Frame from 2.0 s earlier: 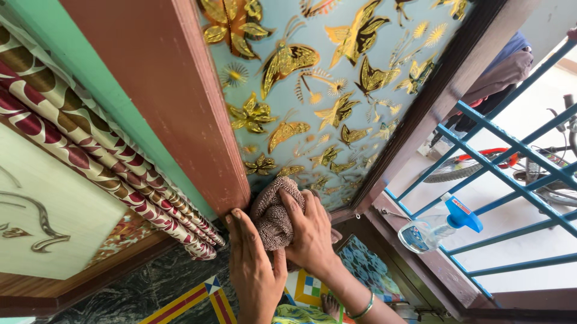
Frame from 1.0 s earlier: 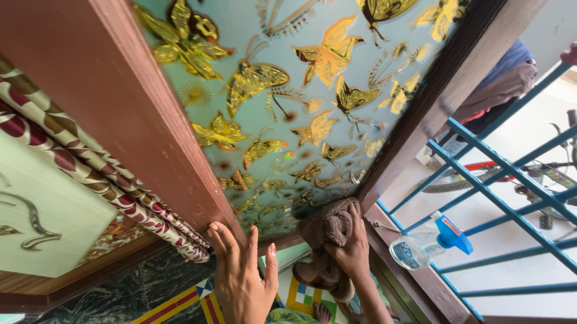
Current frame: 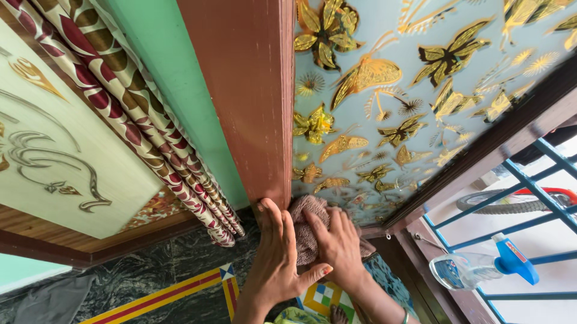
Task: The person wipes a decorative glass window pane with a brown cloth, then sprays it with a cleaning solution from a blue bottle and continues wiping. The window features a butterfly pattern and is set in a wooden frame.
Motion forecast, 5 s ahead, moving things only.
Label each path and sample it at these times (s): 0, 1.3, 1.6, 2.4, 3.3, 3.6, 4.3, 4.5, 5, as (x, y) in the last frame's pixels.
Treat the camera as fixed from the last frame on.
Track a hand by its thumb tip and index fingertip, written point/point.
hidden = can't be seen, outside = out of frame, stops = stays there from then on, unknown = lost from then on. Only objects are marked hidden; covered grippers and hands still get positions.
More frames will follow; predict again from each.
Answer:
brown cloth: (308, 229) (306, 247) (303, 267) (372, 259) (346, 245) (363, 225) (385, 222) (384, 222) (348, 222)
wood-framed window shutter with butterfly glass: (379, 117) (368, 136) (354, 138) (348, 141) (357, 124) (353, 121) (365, 116) (366, 122) (370, 124)
left hand: (327, 270)/(282, 208) (318, 250)/(290, 208) (316, 239)/(286, 204) (312, 225)/(288, 201) (309, 225)/(289, 200) (313, 230)/(296, 200) (320, 239)/(296, 200) (320, 242)/(296, 202) (316, 256)/(292, 205)
right hand: (310, 252)/(308, 206) (308, 273)/(298, 237) (310, 280)/(305, 251) (368, 267)/(385, 229) (348, 264)/(359, 219) (354, 237)/(388, 201) (376, 232)/(418, 192) (373, 232)/(415, 191) (347, 242)/(373, 190)

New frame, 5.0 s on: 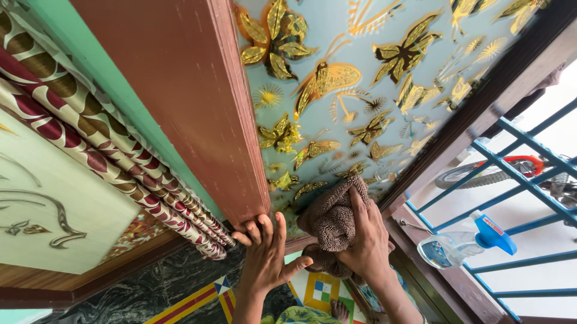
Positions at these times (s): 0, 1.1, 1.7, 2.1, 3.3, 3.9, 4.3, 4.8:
brown cloth: (334, 223) (387, 203) (338, 210) (313, 226) (301, 225) (391, 202) (389, 212) (416, 183)
wood-framed window shutter with butterfly glass: (343, 121) (331, 120) (340, 117) (343, 114) (349, 111) (332, 117) (329, 117) (326, 114)
left hand: (307, 261)/(275, 214) (307, 256)/(270, 214) (307, 259)/(269, 213) (305, 260)/(268, 214) (302, 263)/(268, 214) (308, 256)/(270, 212) (310, 252)/(271, 211) (313, 247)/(271, 212)
right hand: (335, 243)/(354, 188) (379, 211)/(414, 168) (340, 230)/(357, 176) (319, 244)/(321, 187) (314, 245)/(308, 178) (380, 206)/(425, 154) (382, 220)/(418, 170) (403, 193)/(454, 135)

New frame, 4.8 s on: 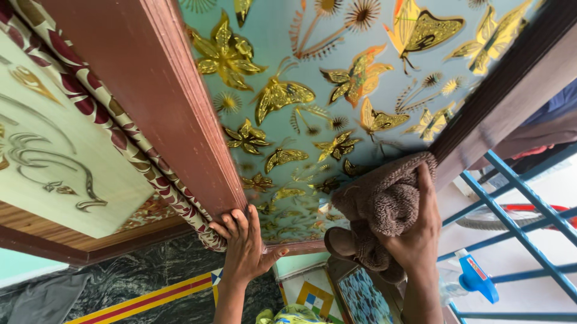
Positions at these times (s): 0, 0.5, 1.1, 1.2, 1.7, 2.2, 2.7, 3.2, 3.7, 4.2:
brown cloth: (383, 205) (317, 202) (258, 241) (261, 247) (263, 258) (228, 218) (238, 240) (253, 256) (283, 255) (332, 250)
wood-framed window shutter with butterfly glass: (316, 126) (329, 116) (328, 126) (328, 128) (329, 129) (324, 133) stops
left hand: (285, 251)/(250, 210) (263, 273)/(223, 223) (242, 281)/(216, 224) (243, 280)/(218, 222) (241, 280)/(216, 223) (254, 297)/(232, 255) (241, 276)/(231, 249) (257, 275)/(243, 259) (295, 274)/(276, 258) (339, 269)/(322, 250)
right hand: (371, 213)/(424, 163) (314, 215)/(342, 147) (274, 256)/(256, 198) (278, 261)/(258, 204) (273, 273)/(258, 218) (223, 237)/(255, 184) (230, 256)/(254, 218) (257, 266)/(261, 239) (289, 269)/(287, 239) (333, 268)/(337, 234)

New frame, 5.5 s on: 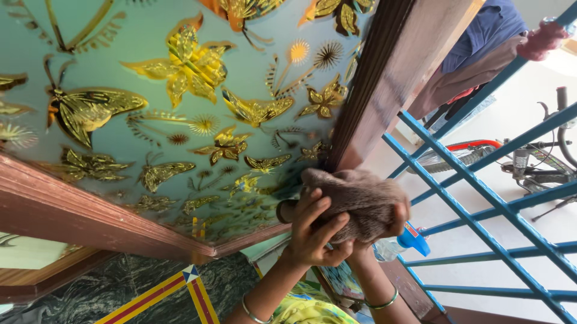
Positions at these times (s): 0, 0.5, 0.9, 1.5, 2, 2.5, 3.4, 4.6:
brown cloth: (353, 205) (349, 197) (333, 216) (304, 227) (219, 257) (163, 254) (201, 260) (284, 220)
left hand: (348, 237)/(341, 213) (344, 226)/(341, 204) (330, 237)/(325, 218) (302, 244)/(292, 227) (221, 277)/(204, 266) (152, 296)/(121, 288) (210, 279)/(194, 258) (181, 244)/(142, 243)
right hand: (343, 204)/(389, 197) (338, 200)/(375, 190) (320, 222)/(339, 207) (300, 238)/(317, 216) (228, 268)/(229, 238) (163, 259)/(195, 222) (204, 272)/(203, 259) (284, 217)/(300, 215)

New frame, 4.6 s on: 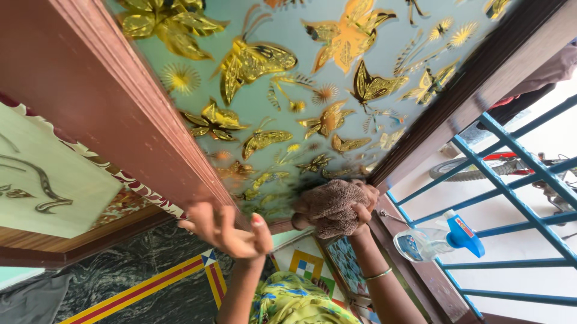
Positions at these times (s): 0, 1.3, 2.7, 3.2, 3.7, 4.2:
brown cloth: (334, 207) (262, 242) (401, 297) (430, 302) (420, 299) (397, 297)
wood-framed window shutter with butterfly glass: (298, 108) (316, 130) (274, 134) stops
left hand: (252, 216)/(226, 209) (222, 238)/(213, 228) (416, 287)/(391, 258) (451, 298)/(419, 267) (437, 294)/(406, 264) (409, 288)/(374, 253)
right hand: (331, 205)/(351, 204) (255, 250)/(282, 220) (421, 291)/(417, 279) (442, 281)/(440, 275) (448, 250)/(486, 244) (430, 241)/(441, 231)

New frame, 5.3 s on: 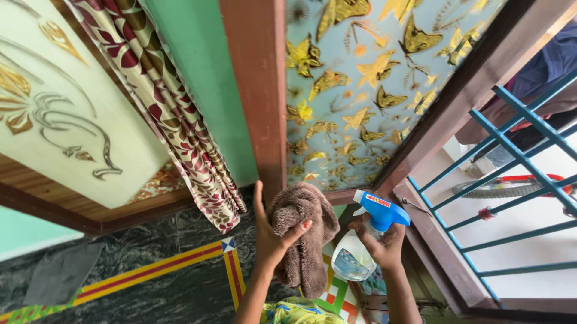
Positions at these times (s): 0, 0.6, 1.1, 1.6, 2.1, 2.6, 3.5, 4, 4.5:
brown cloth: (304, 232) (256, 220) (238, 227) (260, 273) outside (345, 307) (335, 290) (339, 295) (336, 268)
clear spray bottle with blue trigger head: (363, 241) (312, 251) (302, 271) outside outside outside outside outside outside
wood-framed window shutter with butterfly glass: (356, 95) (355, 101) (367, 122) (430, 166) (507, 199) (519, 197) (515, 202) (516, 205) (516, 207)
left hand: (309, 223)/(259, 181) (263, 216)/(251, 154) (239, 228)/(260, 176) (251, 295)/(304, 250) outside/(407, 301) outside/(420, 306) (330, 321)/(421, 305) (336, 322)/(420, 308) (329, 289)/(402, 282)
right hand: (359, 227)/(367, 216) (305, 232)/(315, 225) (291, 250)/(299, 245) (315, 303)/(341, 294) outside outside outside outside outside

